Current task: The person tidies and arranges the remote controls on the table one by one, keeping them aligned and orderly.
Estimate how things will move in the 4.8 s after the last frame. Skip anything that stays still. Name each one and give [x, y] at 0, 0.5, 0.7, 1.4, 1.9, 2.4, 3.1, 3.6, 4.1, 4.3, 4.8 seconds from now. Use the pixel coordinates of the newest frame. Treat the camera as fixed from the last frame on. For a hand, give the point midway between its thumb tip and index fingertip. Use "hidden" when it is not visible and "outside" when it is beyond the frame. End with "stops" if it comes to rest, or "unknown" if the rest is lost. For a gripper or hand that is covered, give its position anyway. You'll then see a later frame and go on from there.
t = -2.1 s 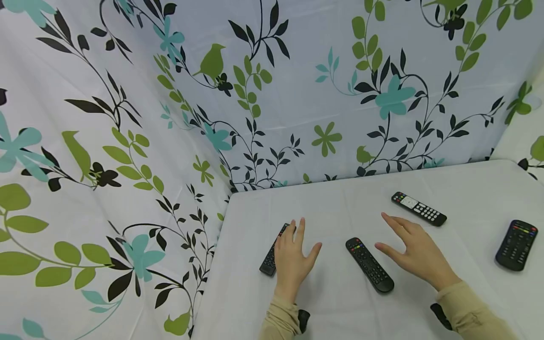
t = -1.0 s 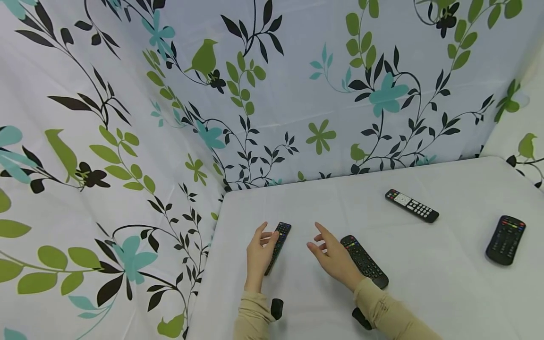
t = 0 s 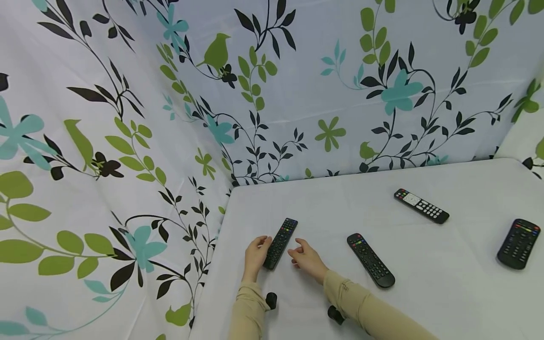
slim rectangular black remote: [280, 244] [282, 244] [281, 244] [279, 245] [280, 247] [281, 248] [286, 255] [289, 263] stops
left hand: [265, 236] [266, 239] [267, 240] [269, 243] [270, 249] [269, 251] [275, 260] [276, 267] stops
right hand: [288, 243] [283, 246] [282, 245] [282, 247] [282, 251] [283, 252] [289, 261] [291, 268] stops

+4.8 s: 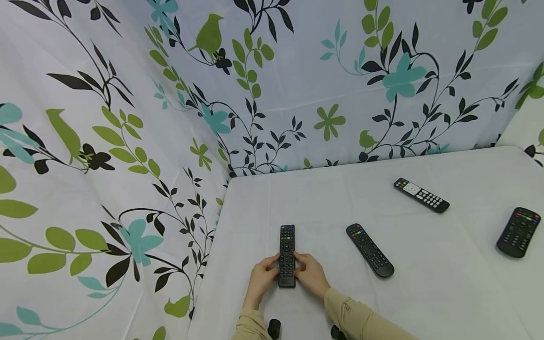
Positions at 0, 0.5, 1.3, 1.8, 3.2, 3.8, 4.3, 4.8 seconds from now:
left hand: [275, 261] [275, 259] [272, 252] [282, 241] [330, 237] [350, 245] [360, 251] [359, 255]
right hand: [290, 260] [291, 261] [292, 255] [298, 244] [370, 228] [377, 235] [374, 241] [373, 246]

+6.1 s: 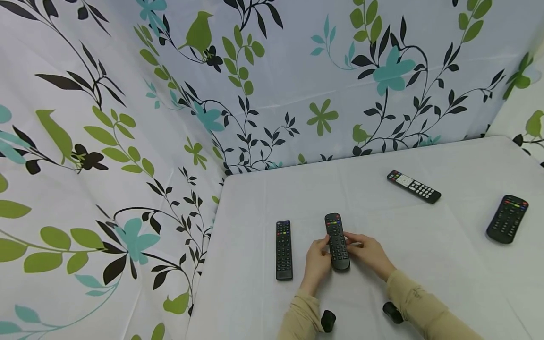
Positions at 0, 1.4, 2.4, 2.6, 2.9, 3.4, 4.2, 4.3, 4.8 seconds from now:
rounded black remote: [337, 242] [316, 250] stops
left hand: [324, 243] [302, 249] [303, 248] [302, 248] [303, 247] [305, 235] [332, 213] [337, 213] [349, 215]
right hand: [340, 238] [319, 248] [318, 248] [318, 248] [320, 246] [329, 233] [382, 202] [389, 199] [416, 196]

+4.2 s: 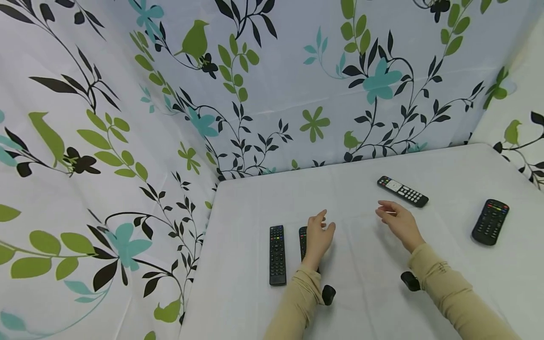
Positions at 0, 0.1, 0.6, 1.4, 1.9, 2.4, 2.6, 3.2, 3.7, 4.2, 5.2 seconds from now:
black remote with white buttons: [403, 192] [403, 192] [403, 192] [403, 192] [404, 193] [393, 199] [386, 205] [370, 214] [369, 215] [369, 214] [359, 222]
left hand: [325, 216] [330, 217] [341, 219] [343, 220] [352, 218] [358, 218] [360, 218] [357, 218] [359, 219] [359, 222] [349, 233]
right hand: [372, 205] [379, 203] [405, 200] [415, 198] [409, 203] [395, 211] [388, 216] [370, 228] [373, 216] [374, 215] [364, 224]

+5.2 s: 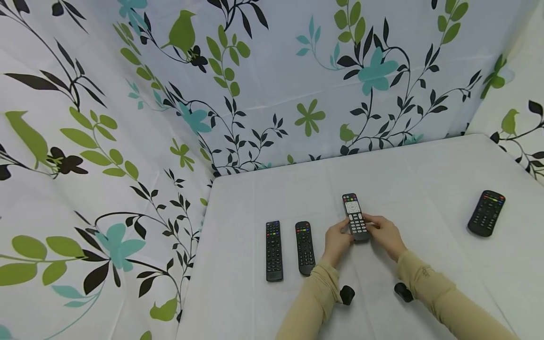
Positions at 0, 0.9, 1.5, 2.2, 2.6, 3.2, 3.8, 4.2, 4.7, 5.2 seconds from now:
black remote with white buttons: [355, 217] [343, 240] stops
wide black remote with colored buttons: [486, 213] [486, 213] [486, 213] [486, 213] [486, 213] [486, 213] [486, 211] [486, 209] [458, 214] [428, 222]
left hand: [346, 228] [333, 250] [332, 253] [331, 254] [329, 252] [346, 236] [371, 231] [375, 231] [384, 233] [391, 234]
right hand: [360, 219] [348, 241] [348, 245] [346, 245] [348, 244] [400, 220] [473, 212] [475, 217] [452, 221] [425, 228]

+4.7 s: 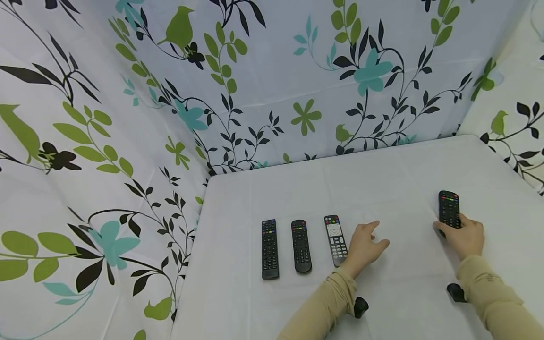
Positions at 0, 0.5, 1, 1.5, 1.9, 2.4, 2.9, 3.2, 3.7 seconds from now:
wide black remote with colored buttons: [450, 212] [421, 220] [405, 226] [404, 227] [400, 225] [389, 230] [382, 236] [379, 238] hidden
left hand: [379, 230] [385, 232] [390, 230] [394, 229] [390, 229] [378, 232] [371, 240] [367, 244] unknown
right hand: [444, 219] [418, 226] [403, 232] [401, 231] [404, 227] [395, 232] [387, 237] [384, 239] unknown

